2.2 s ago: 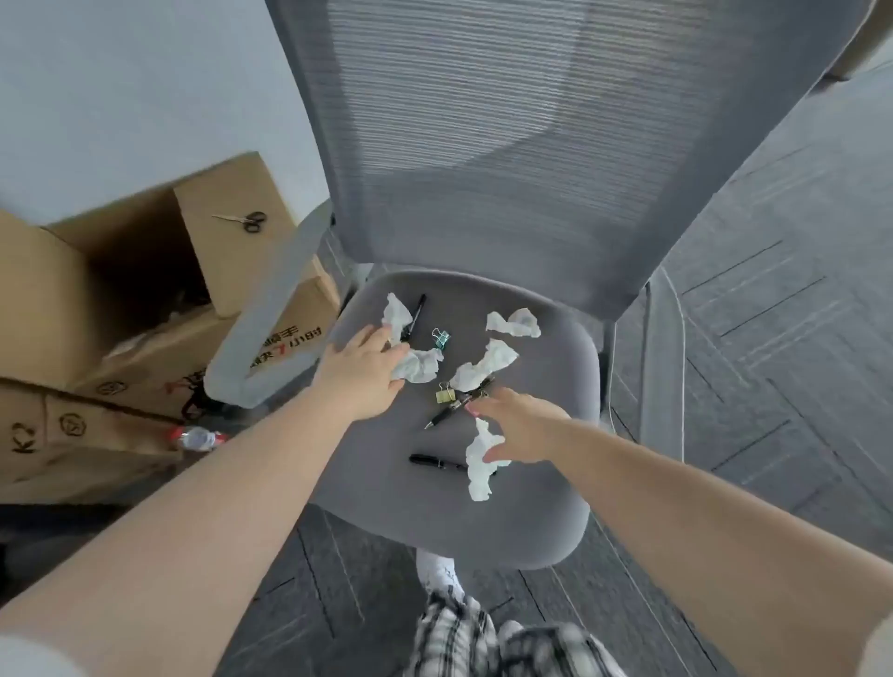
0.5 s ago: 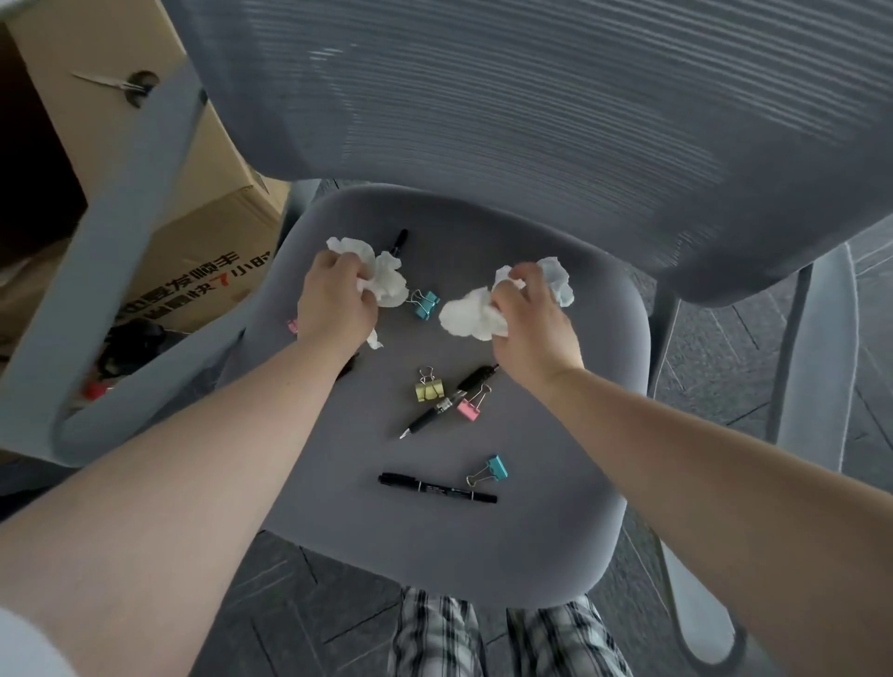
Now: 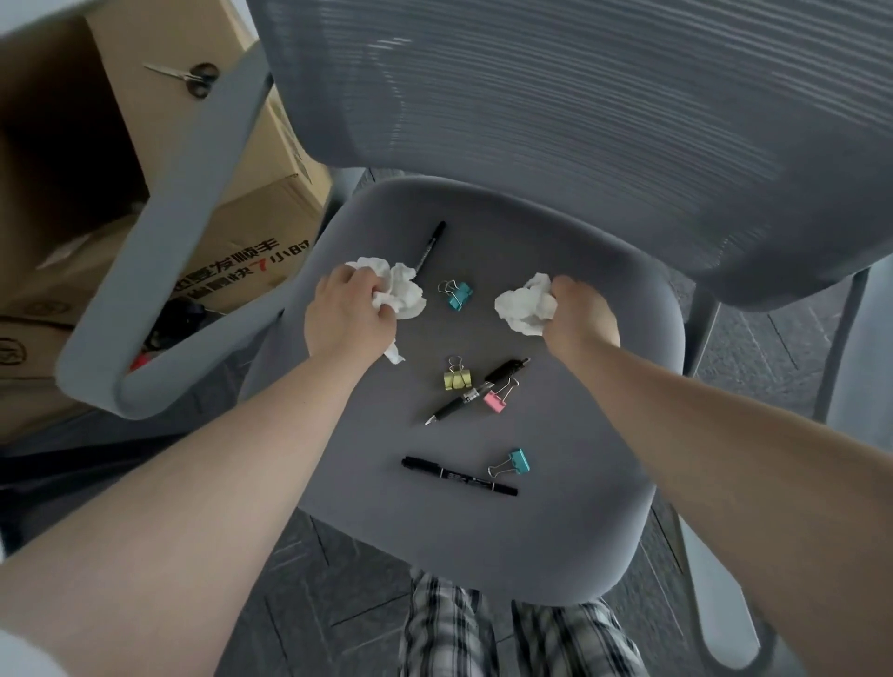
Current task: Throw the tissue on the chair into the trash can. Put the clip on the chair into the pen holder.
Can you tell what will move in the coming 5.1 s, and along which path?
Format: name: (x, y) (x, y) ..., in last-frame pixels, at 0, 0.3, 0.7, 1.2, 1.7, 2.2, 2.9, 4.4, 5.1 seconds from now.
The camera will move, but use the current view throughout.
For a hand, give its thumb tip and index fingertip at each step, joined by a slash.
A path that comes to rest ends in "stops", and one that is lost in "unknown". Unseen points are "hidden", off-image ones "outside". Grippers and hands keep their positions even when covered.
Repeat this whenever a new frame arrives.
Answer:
crumpled white tissue: (399, 296) (386, 326) (299, 521) outside outside outside outside hidden hidden
crumpled white tissue: (371, 269) (358, 306) hidden hidden hidden hidden hidden hidden hidden
crumpled white tissue: (525, 307) (489, 310) (408, 446) outside outside outside outside hidden hidden
left hand: (376, 303)/(374, 284) (358, 332)/(354, 317) (258, 557)/(268, 527) outside outside outside outside outside outside
right hand: (566, 321)/(557, 296) (533, 308)/(519, 298) (460, 418)/(434, 412) outside outside outside outside outside outside

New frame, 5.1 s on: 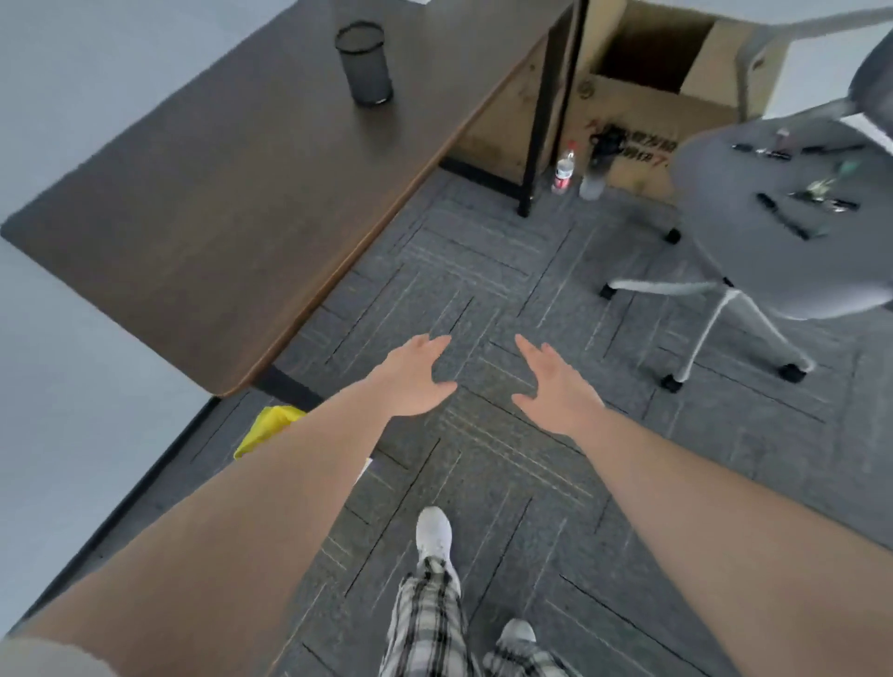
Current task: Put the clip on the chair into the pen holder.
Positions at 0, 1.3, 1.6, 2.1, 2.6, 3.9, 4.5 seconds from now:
left hand: (456, 381)/(447, 331) (798, 153)/(806, 143) (811, 153)/(824, 150) (799, 185)/(826, 193) (803, 182)/(803, 184) (793, 141)/(789, 134) (797, 128)/(781, 129)
right hand: (513, 393)/(519, 331) (871, 198)/(876, 178) (859, 207)/(852, 197) (828, 224)/(815, 221) (831, 222)/(826, 225) (865, 174)/(864, 170) (830, 158)/(849, 170)

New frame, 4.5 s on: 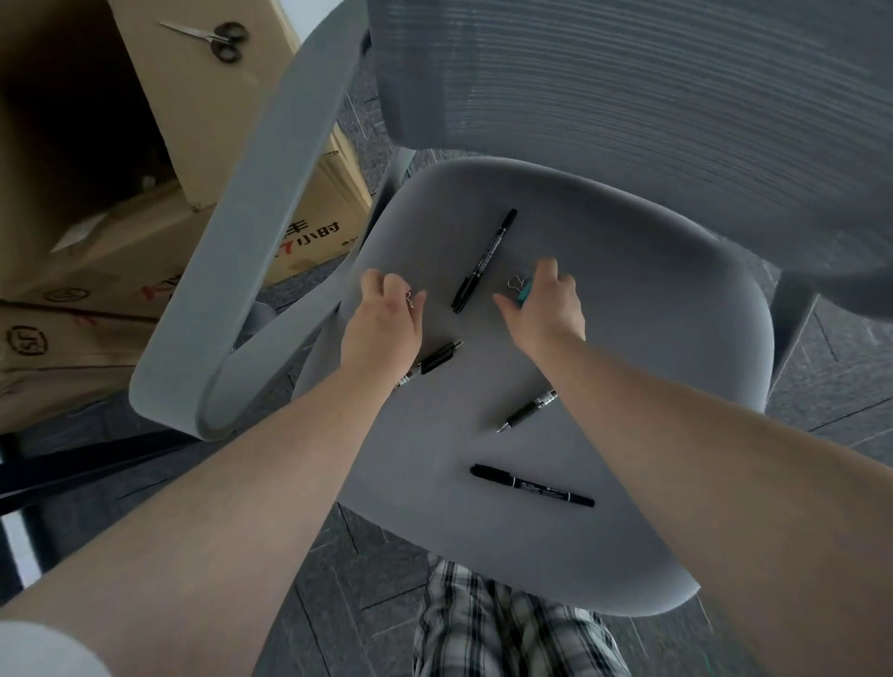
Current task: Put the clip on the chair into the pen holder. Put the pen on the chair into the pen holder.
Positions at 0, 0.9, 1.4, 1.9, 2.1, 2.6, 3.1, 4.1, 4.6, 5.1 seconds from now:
teal binder clip: (522, 290) (532, 283) (219, 272) hidden hidden outside outside hidden hidden hidden
small pink binder clip: (410, 297) (413, 323) outside outside hidden outside outside hidden hidden hidden
left hand: (416, 294)/(395, 299) (406, 316)/(401, 327) outside unknown
right hand: (501, 293)/(537, 278) (542, 302)/(545, 279) (225, 296)/(234, 252) unknown

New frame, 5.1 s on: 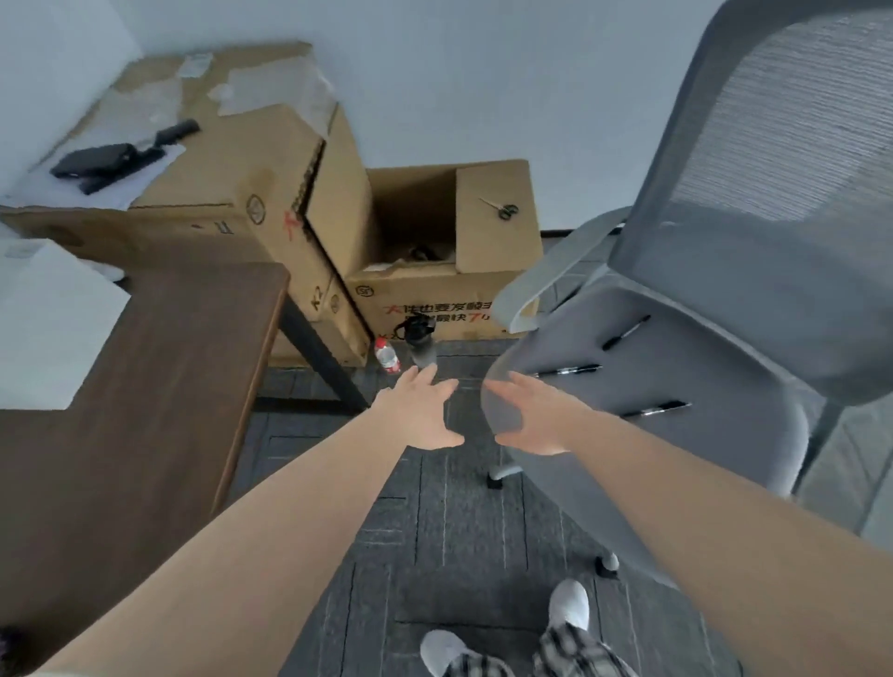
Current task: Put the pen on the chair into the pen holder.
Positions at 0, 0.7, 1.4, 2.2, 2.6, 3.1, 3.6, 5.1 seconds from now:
black click pen: (567, 370) (567, 370) (585, 405) (566, 387) (547, 370) (591, 336) (513, 338) outside
black click pen: (653, 409) (653, 409) (653, 405) (620, 357) (599, 347) (621, 328) (584, 306) outside
black marker pen: (630, 458) (630, 458) (630, 458) (608, 391) (589, 368) (608, 327) (538, 327) outside
black marker pen: (627, 332) (627, 332) (627, 332) (627, 332) (636, 324) (631, 330) (596, 312) outside
left hand: (465, 437)/(456, 375) (599, 402)/(607, 367) (613, 407)/(609, 403) (588, 386)/(591, 384) (567, 366)/(571, 364) (596, 335)/(581, 333) (521, 345)/(507, 351) outside
right hand: (494, 434)/(485, 373) (688, 458)/(668, 417) (674, 415)/(665, 407) (641, 362)/(629, 343) (624, 349)/(615, 331) (648, 343)/(637, 331) (612, 324)/(609, 324) outside

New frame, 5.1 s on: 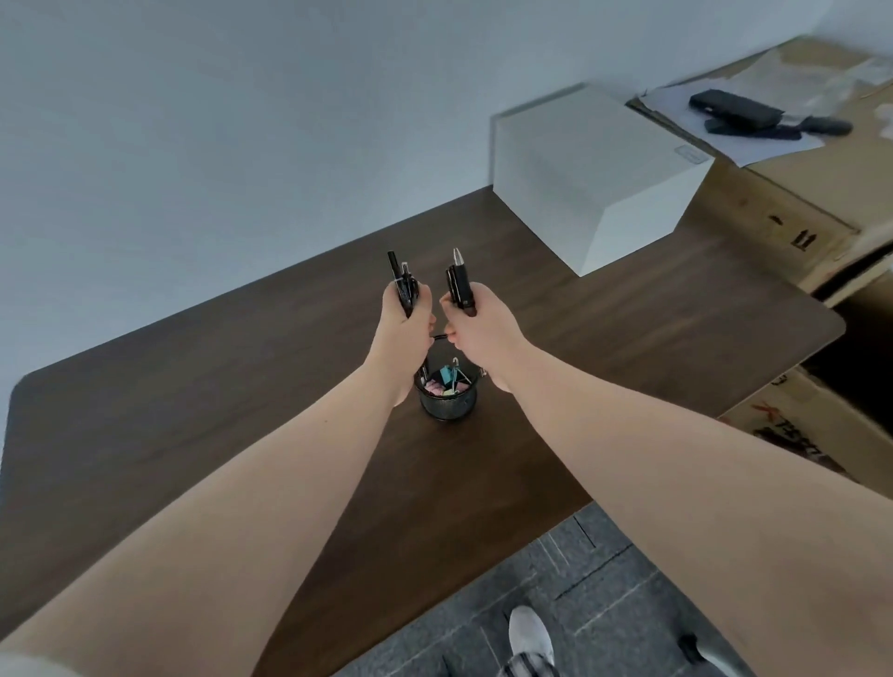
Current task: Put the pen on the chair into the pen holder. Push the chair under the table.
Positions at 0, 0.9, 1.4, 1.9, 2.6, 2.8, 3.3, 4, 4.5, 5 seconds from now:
black click pen: (409, 288) (426, 328) hidden hidden hidden hidden hidden hidden hidden hidden
black click pen: (460, 279) (454, 324) hidden hidden hidden hidden hidden hidden hidden hidden
black marker pen: (399, 279) (424, 322) (427, 331) (430, 340) stops
black marker pen: (455, 290) (461, 325) hidden hidden hidden hidden hidden hidden hidden hidden
gray mesh office chair: (719, 659) (719, 659) (719, 659) (719, 659) (719, 659) (719, 659) (719, 659) outside outside outside
left hand: (427, 282)/(430, 289) (439, 332)/(432, 311) (520, 359)/(500, 298) (805, 561)/(801, 467) outside outside unknown
right hand: (448, 297)/(443, 300) (448, 331)/(448, 300) (536, 363)/(564, 315) (847, 601)/outside outside unknown

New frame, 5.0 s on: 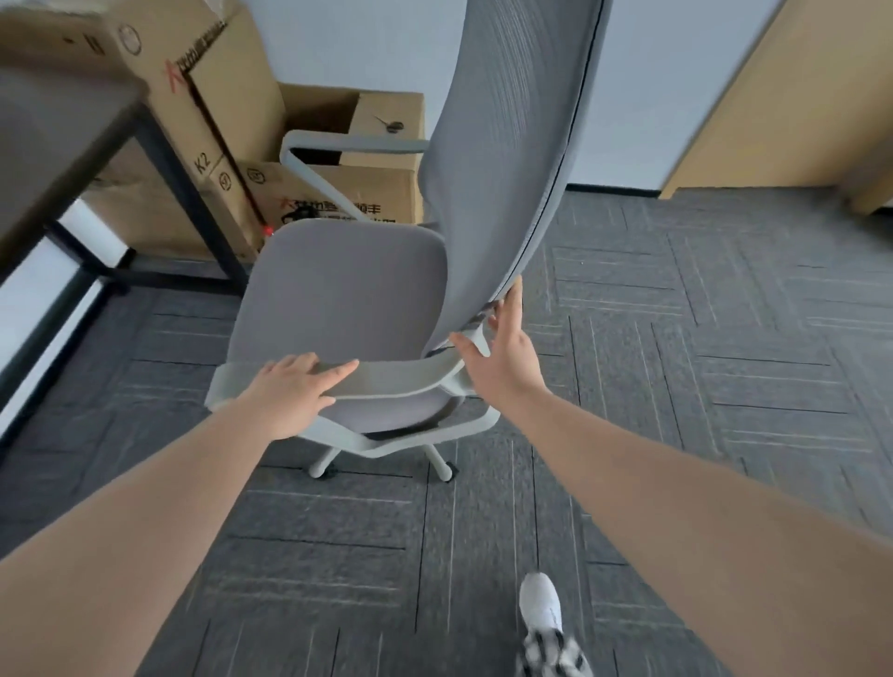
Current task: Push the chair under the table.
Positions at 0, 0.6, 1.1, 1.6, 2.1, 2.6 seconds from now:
gray mesh office chair: (346, 307) (255, 349) (221, 346) (185, 336) (167, 331) (159, 330)
left hand: (334, 394)/(355, 355) (185, 476)/(202, 426) (73, 485)/(107, 433) (3, 468)/(43, 419) outside/(23, 413) outside/(15, 408)
right hand: (456, 332)/(519, 271) (297, 396)/(337, 349) (174, 427)/(229, 389) (94, 415)/(164, 381) (76, 395)/(153, 366) (63, 413)/(126, 350)

